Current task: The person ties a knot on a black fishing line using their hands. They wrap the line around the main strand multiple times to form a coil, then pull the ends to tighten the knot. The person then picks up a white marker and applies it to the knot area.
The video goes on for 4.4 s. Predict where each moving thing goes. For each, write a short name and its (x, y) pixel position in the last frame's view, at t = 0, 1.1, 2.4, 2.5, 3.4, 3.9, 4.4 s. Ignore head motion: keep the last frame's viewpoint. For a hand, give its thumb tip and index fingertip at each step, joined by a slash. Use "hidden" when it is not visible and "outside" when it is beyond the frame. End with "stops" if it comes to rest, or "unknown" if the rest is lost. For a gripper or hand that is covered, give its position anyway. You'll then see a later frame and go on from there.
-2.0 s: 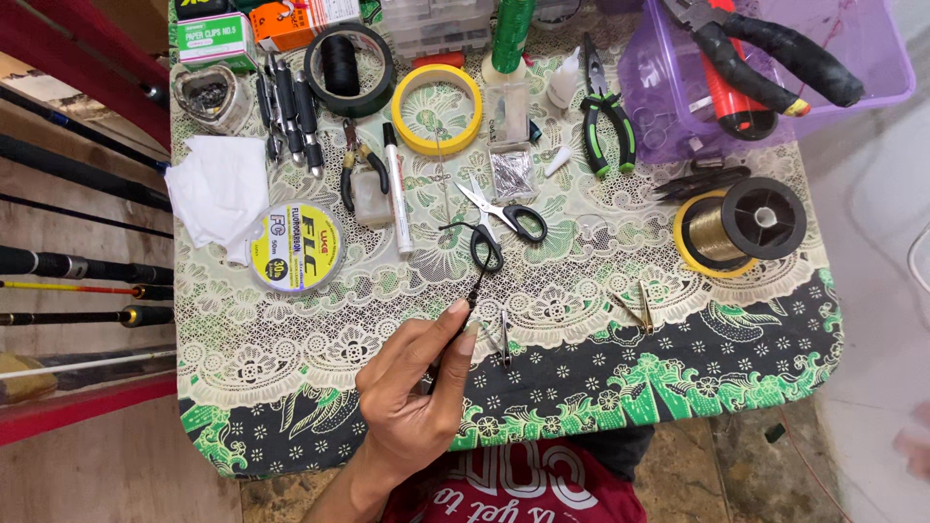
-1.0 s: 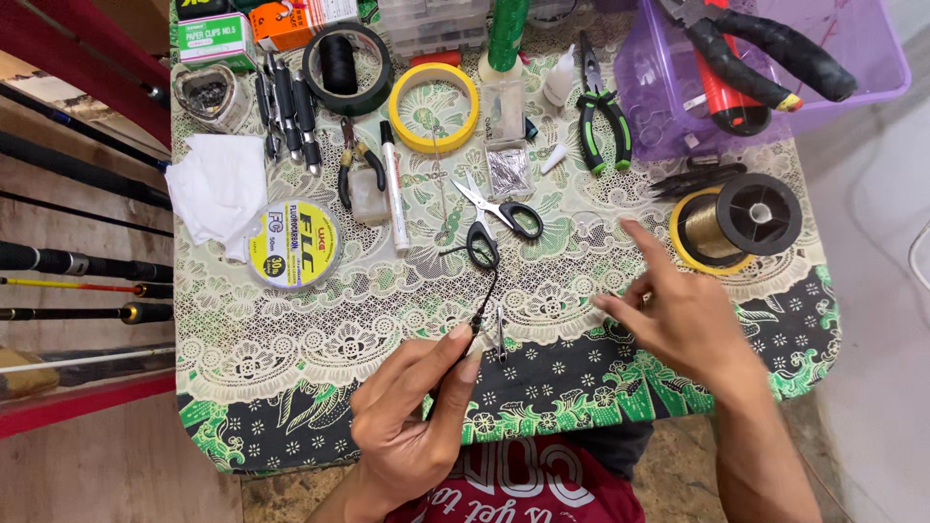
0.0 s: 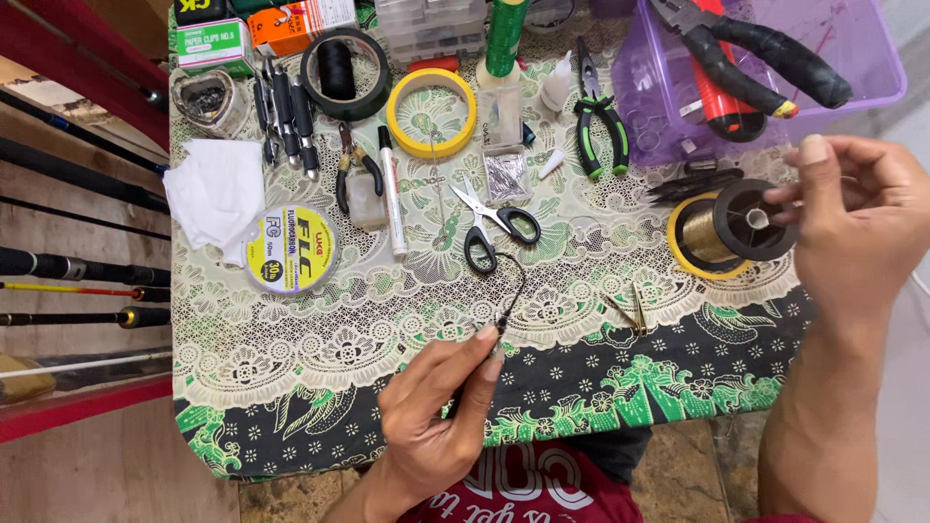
black rod tip with black line: (501, 323) (366, 316) (499, 338) (495, 334) (497, 335) (490, 337) (486, 332)
brass nail clipper: (632, 312) (630, 312) (709, 324) stops
left hand: (496, 364)/(487, 333) (382, 355)/(352, 327) (491, 377)/(483, 348) (488, 374)/(478, 346) (493, 377)/(483, 346) (483, 382)/(479, 343) (480, 376)/(472, 337)
right hand: (814, 138)/(815, 148) (621, 326)/(653, 282) (575, 375)/(492, 304) (537, 366)/(500, 330) (548, 368)/(549, 360) (574, 361)/(575, 350) (576, 384)/(581, 370)

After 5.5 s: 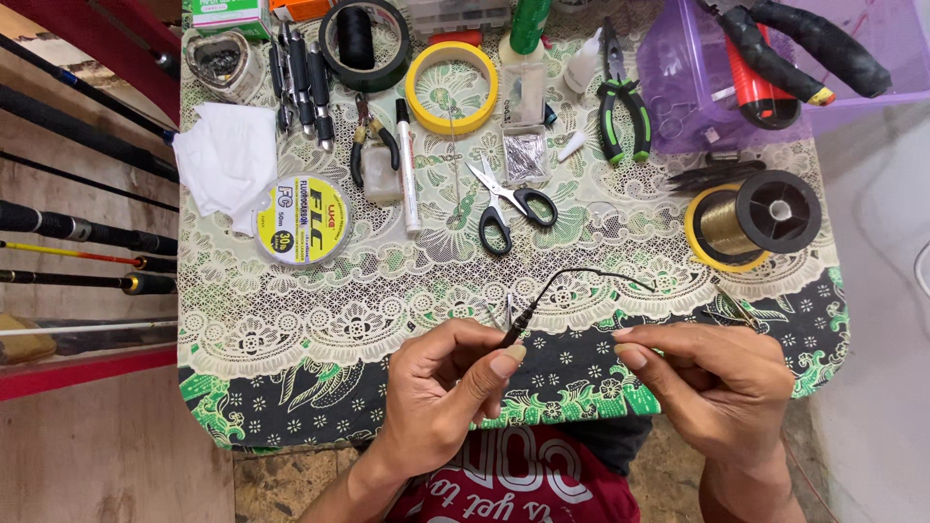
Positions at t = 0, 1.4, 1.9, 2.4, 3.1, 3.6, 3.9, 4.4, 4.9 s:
black rod tip with black line: (523, 317) (526, 314) (510, 305) (484, 304) (495, 308) (489, 301) (493, 301) (507, 302) (506, 305)
left hand: (510, 357)/(505, 352) (519, 352)/(507, 323) (501, 345)/(495, 320) (478, 343)/(469, 317) (485, 349)/(480, 319) (483, 339)/(474, 313) (487, 339)/(480, 313) (496, 336)/(493, 314) (497, 343)/(491, 317)
right hand: (623, 346)/(626, 337) (625, 353)/(630, 340) (590, 342)/(585, 322) (546, 322)/(523, 294) (524, 320)/(507, 326) (546, 328)/(550, 345) (544, 351)/(491, 310) (541, 313)/(540, 309) (555, 330)/(561, 283)

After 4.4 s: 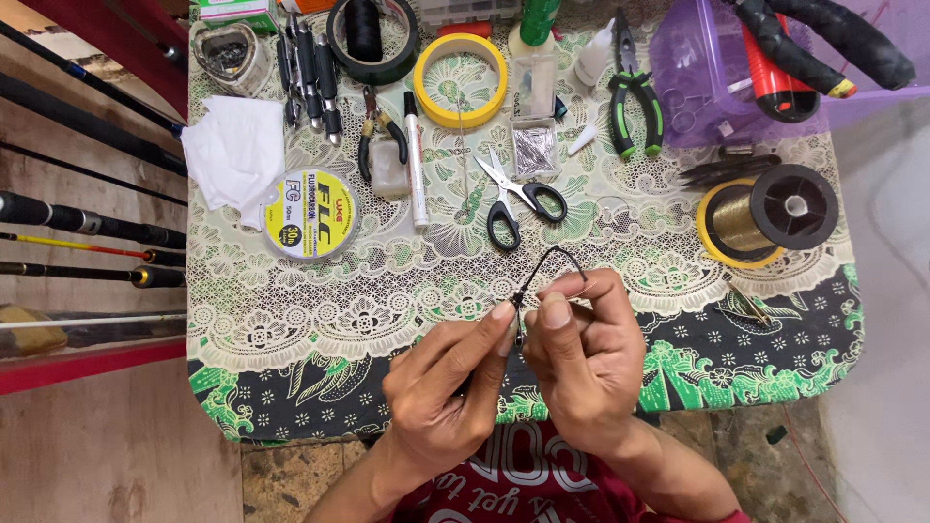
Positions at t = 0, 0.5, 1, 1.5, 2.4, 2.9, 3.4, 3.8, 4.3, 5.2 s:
black rod tip with black line: (517, 298) (516, 300) (518, 309) (519, 316) (526, 315) (524, 316) (532, 319) (541, 320) (543, 323) (506, 305)
left hand: (506, 332)/(503, 310) (507, 339)/(501, 313) (504, 353)/(501, 321) (511, 363)/(501, 304) (512, 355)/(516, 348) (529, 359)/(505, 340) (533, 363)/(521, 331) (523, 356)/(532, 343) (546, 356)/(542, 341) (534, 319)/(538, 313)
right hand: (552, 309)/(551, 305) (566, 327)/(572, 279) (588, 328)/(596, 268) (600, 325)/(605, 267) (599, 324)/(609, 271) (614, 327)/(624, 269) (612, 326)/(622, 272) (607, 326)/(617, 272) (606, 326)/(612, 273) (608, 391)/(587, 389)

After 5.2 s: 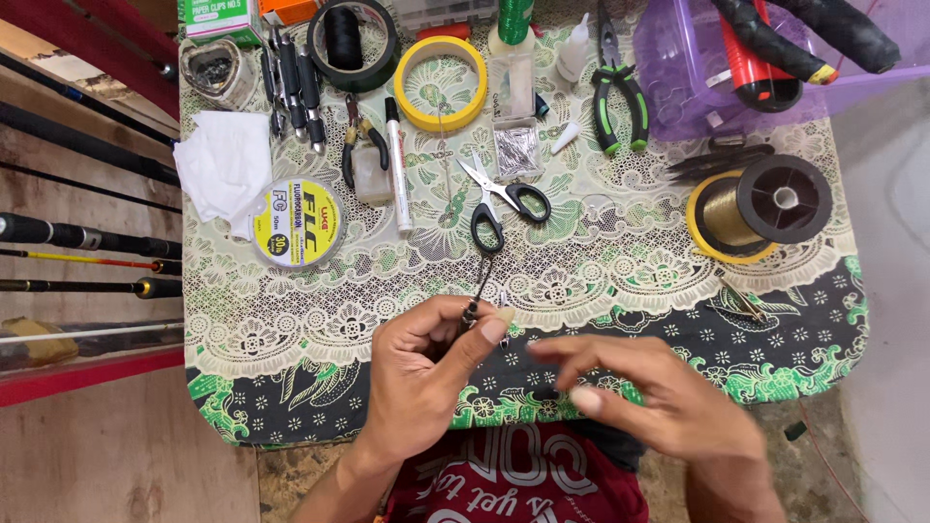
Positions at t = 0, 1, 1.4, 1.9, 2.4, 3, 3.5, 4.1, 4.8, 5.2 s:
black rod tip with black line: (471, 311) (452, 314) (460, 306) (473, 308) (495, 310) (504, 311) (506, 313) (509, 313) (394, 298) (359, 306)
brass nail clipper: (738, 301) (738, 301) (738, 301) (747, 296) (587, 362) (556, 331) (545, 354) (547, 352) (683, 283) (683, 289)
left hand: (498, 325)/(503, 318) (482, 327)/(486, 320) (488, 321)/(491, 317) (499, 323)/(502, 316) (519, 324)/(521, 322) (515, 325)/(520, 313) (518, 329)/(522, 318) (519, 328)/(524, 317) (423, 314)/(425, 293) (388, 314)/(393, 301)

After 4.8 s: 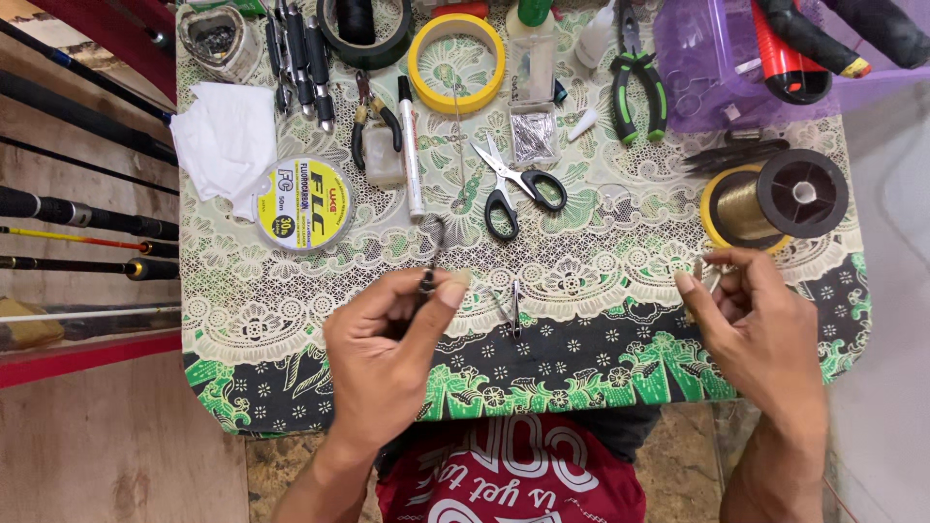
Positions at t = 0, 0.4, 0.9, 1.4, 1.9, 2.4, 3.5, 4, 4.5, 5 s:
black rod tip with black line: (427, 282) (391, 289) (396, 293) (428, 290) (494, 297) (521, 303) (514, 299) (521, 296) (513, 286) (523, 295)
left hand: (457, 299)/(458, 278) (423, 298)/(425, 285) (426, 303)/(428, 294) (457, 303)/(459, 292) (518, 314)/(520, 309) (547, 321)/(552, 315) (522, 333)/(488, 333) (524, 330)/(501, 329) (522, 317)/(493, 316) (519, 326)/(504, 326)
right hand: (685, 283)/(710, 262) (684, 271)/(703, 254) (569, 294)/(555, 304) (677, 218)/(714, 178) (669, 237)/(697, 207) (595, 331)/(543, 291) (640, 328)/(637, 327) (645, 329)/(644, 324) (665, 351)/(669, 346) (649, 333)/(659, 323)

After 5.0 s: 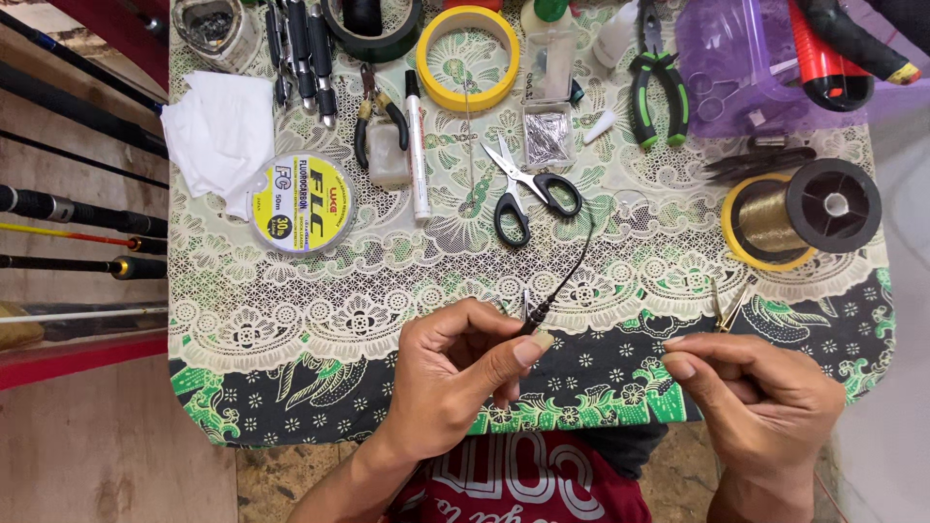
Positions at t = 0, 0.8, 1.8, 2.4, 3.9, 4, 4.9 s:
black rod tip with black line: (539, 312) (546, 323) (544, 326) (549, 331) (549, 327) (548, 324) (558, 337)
left hand: (535, 347)/(518, 345) (540, 363)/(518, 357) (543, 366)/(520, 357) (555, 374)/(529, 357) (555, 368)/(532, 349) (554, 364)/(526, 348) (550, 372)/(546, 357)
right hand: (670, 354)/(682, 343) (673, 355)/(683, 347) (682, 361)/(692, 350) (676, 361)/(685, 349) (678, 372)/(690, 360) (679, 375)/(691, 360) (660, 367)/(671, 351)

